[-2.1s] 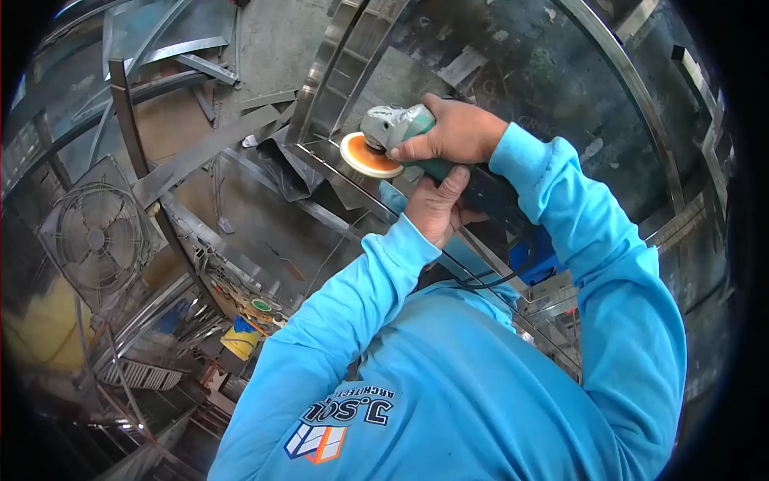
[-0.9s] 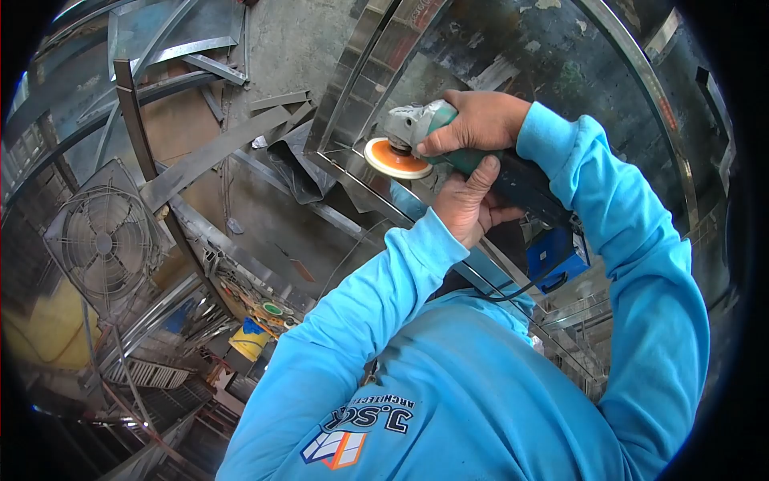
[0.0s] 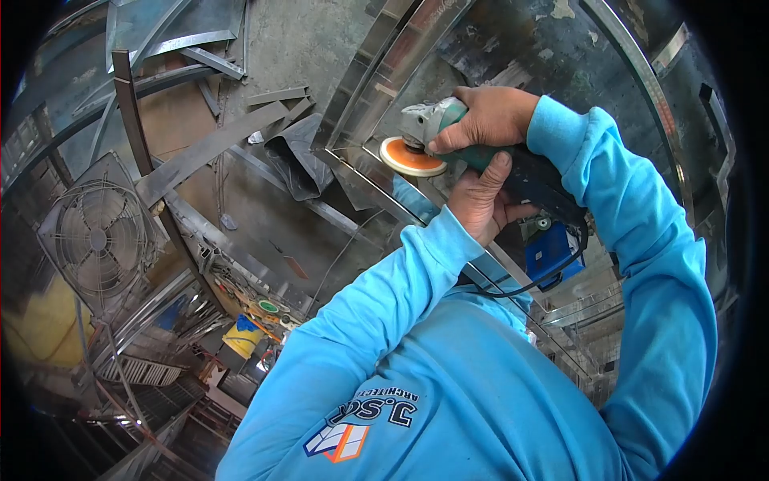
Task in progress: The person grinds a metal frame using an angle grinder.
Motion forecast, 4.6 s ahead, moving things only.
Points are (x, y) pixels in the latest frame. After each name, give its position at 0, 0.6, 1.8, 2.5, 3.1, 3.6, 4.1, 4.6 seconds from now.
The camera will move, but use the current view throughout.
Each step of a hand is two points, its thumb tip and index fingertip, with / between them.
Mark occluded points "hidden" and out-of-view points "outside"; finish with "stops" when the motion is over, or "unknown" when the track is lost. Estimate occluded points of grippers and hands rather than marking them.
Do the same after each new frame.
green angle grinder with orange polishing disc: (481, 156) (522, 212) (281, 369) (287, 375) (286, 374) (285, 373) (288, 381) (292, 382)
green polishing compound block: hidden hidden (327, 349) (327, 349) (327, 349) (317, 354) (306, 359) (281, 378)
left hand: (500, 150)/(518, 147) (544, 222)/(559, 219) (303, 347)/(305, 343) (303, 327)/(300, 324) (305, 326)/(303, 324) (323, 344)/(311, 342) (302, 363)/(299, 355) (282, 381)/(278, 372)
right hand: (434, 152)/(458, 111) (493, 207)/(516, 158) (257, 386)/(256, 354) (265, 390)/(264, 361) (266, 388)/(268, 360) (268, 385)/(270, 359) (282, 388)/(270, 365) (295, 385)/(273, 371)

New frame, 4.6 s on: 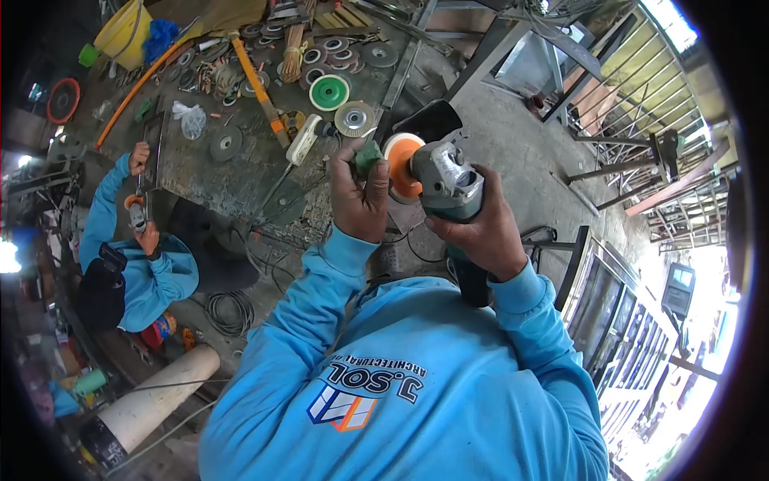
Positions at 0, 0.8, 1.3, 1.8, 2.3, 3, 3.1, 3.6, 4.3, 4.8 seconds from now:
green angle grinder with orange polishing disc: (454, 216) (488, 213) (522, 231) (533, 237) (523, 239) (520, 228) (520, 230) (513, 235) (610, 249) (634, 307)
green polishing compound block: (368, 156) (360, 185) (296, 208) (296, 208) (296, 208) (296, 208) (296, 208) (296, 208) hidden hidden
white power strip: (304, 139) (304, 139) (304, 139) (304, 139) (304, 139) (295, 137) (294, 137) (289, 142) (312, 139) (312, 139)
black power plug with cord: hidden hidden (326, 163) (250, 154) (287, 154) (285, 159) (283, 158) hidden hidden hidden
left hand: (383, 166)/(366, 142) (374, 191)/(351, 168) (344, 181)/(344, 175) (265, 154)/(258, 154) (286, 158)/(277, 150) (285, 167)/(281, 158) (284, 165)/(280, 157) (286, 162)/(286, 149) (519, 196)/(513, 179) (616, 333)/(613, 315)
right hand: (434, 221)/(471, 167) (499, 199)/(482, 173) (549, 220)/(518, 207) (565, 233)/(533, 211) (549, 231)/(523, 210) (534, 211)/(520, 201) (534, 211)/(523, 204) (517, 212)/(526, 203) (636, 239)/(621, 229) (641, 315)/(634, 299)

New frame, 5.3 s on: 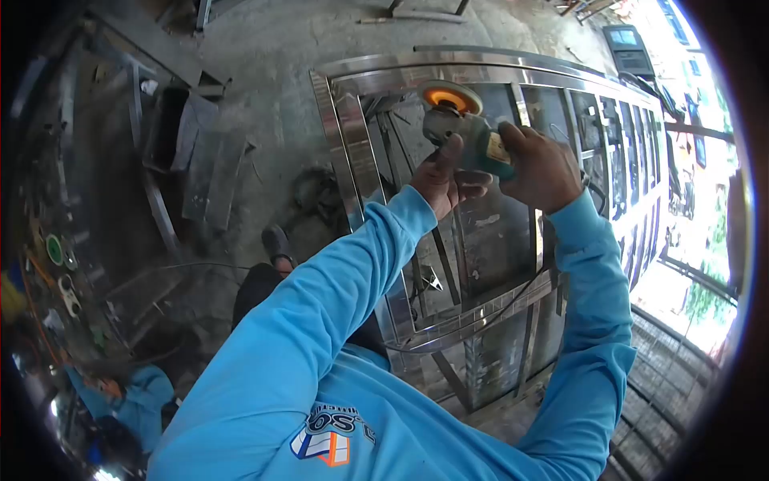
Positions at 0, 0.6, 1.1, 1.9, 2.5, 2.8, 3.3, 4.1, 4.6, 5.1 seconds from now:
green angle grinder with orange polishing disc: (487, 147) (454, 140) (429, 128) (430, 129) (425, 132) (432, 132) (452, 138) (431, 135) (513, 212) (470, 231)
left hand: (452, 136)/(479, 144) (430, 129)/(451, 133) (401, 130)/(425, 121) (401, 130)/(424, 120) (395, 130)/(415, 121) (402, 131)/(424, 120) (424, 128)/(449, 129) (398, 131)/(419, 119) (458, 264)/(452, 235) (465, 303)/(441, 275)
right hand: (506, 171)/(508, 138) (472, 164)/(472, 133) (448, 145)/(441, 113) (449, 144)/(443, 115) (431, 150)/(436, 116) (438, 152)/(445, 115) (454, 165)/(470, 132) (447, 147)/(449, 117) (511, 226)/(499, 202) (497, 247)/(466, 221)

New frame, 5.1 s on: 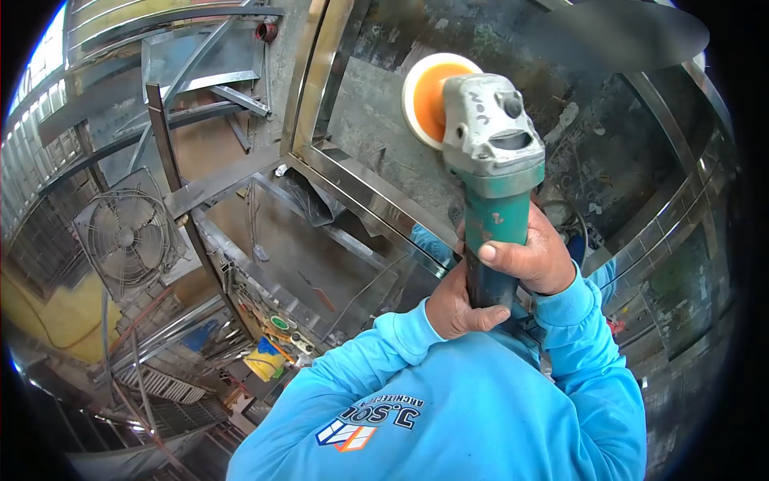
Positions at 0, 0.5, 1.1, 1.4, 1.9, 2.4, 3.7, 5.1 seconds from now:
green angle grinder with orange polishing disc: (493, 198) (401, 352) (266, 403) (260, 399) (274, 392) (280, 392) (287, 385) (286, 389)
green polishing compound block: hidden hidden (320, 386) (320, 386) (329, 387) (304, 387) (270, 391) (265, 393)
left hand: (507, 315)/(508, 257) (416, 399)/(406, 346) (323, 423)/(298, 385) (314, 414)/(300, 383) (327, 368)/(320, 369) (299, 385)/(303, 376) (271, 388)/(266, 373) (276, 392)/(263, 380)
right hand: (488, 249)/(470, 195) (380, 383)/(401, 326) (232, 411)/(235, 382) (234, 404)/(237, 376) (250, 405)/(250, 375) (269, 397)/(258, 371) (280, 390)/(263, 365) (284, 393)/(264, 372)

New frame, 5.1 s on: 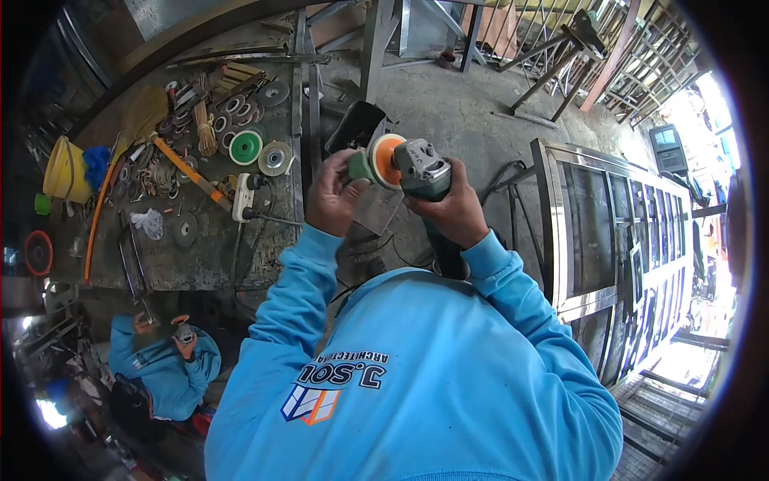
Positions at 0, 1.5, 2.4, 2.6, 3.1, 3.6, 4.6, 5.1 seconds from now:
green angle grinder with orange polishing disc: (433, 200) (508, 191) (612, 199) (621, 193) (587, 194) (583, 189) (579, 185) (577, 187)
green polishing compound block: (359, 166) (272, 253) stops
left hand: (368, 186)/(352, 153) (274, 260)/(265, 238) (600, 245)/(593, 227) (609, 203)/(605, 217) (578, 185)/(582, 191) (578, 183)/(577, 189) (572, 181)/(573, 182) (572, 181)/(570, 183)
right hand: (411, 201)/(445, 159) (534, 184)/(503, 169) (620, 204)/(607, 194) (621, 209)/(621, 192) (591, 205)/(589, 187) (583, 202)/(588, 186) (578, 199)/(581, 177) (580, 199)/(581, 183)

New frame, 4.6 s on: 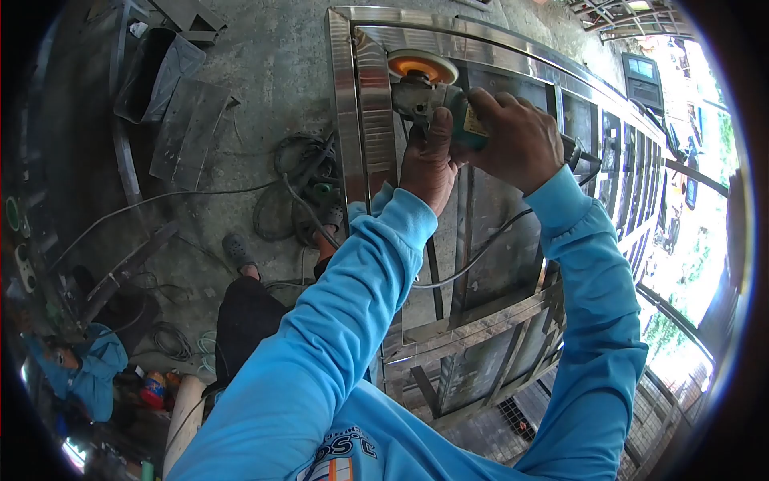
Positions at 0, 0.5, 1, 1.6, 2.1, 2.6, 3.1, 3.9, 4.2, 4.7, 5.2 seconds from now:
green angle grinder with orange polishing disc: (466, 118) (464, 120) (470, 118) (463, 121) (471, 118) (503, 147) (583, 331) (434, 132) (449, 117) (505, 115) (541, 124)
left hand: (433, 111)/(454, 105) (434, 109)/(449, 105) (441, 112)/(456, 101) (440, 104)/(447, 105) (445, 107)/(457, 101) (469, 128)/(487, 133) (467, 454)/(487, 291) (436, 219)/(405, 134) (469, 193)/(442, 111) (511, 165)/(491, 110) (543, 165)/(528, 119)
right hand: (461, 150)/(477, 96) (471, 148)/(479, 108) (474, 138)/(482, 98) (480, 134)/(474, 105) (483, 130)/(485, 106) (506, 188)/(525, 156) (593, 438)/(613, 277) (481, 120)/(410, 121) (479, 105)/(407, 112) (528, 106)/(480, 119) (565, 118)/(516, 124)

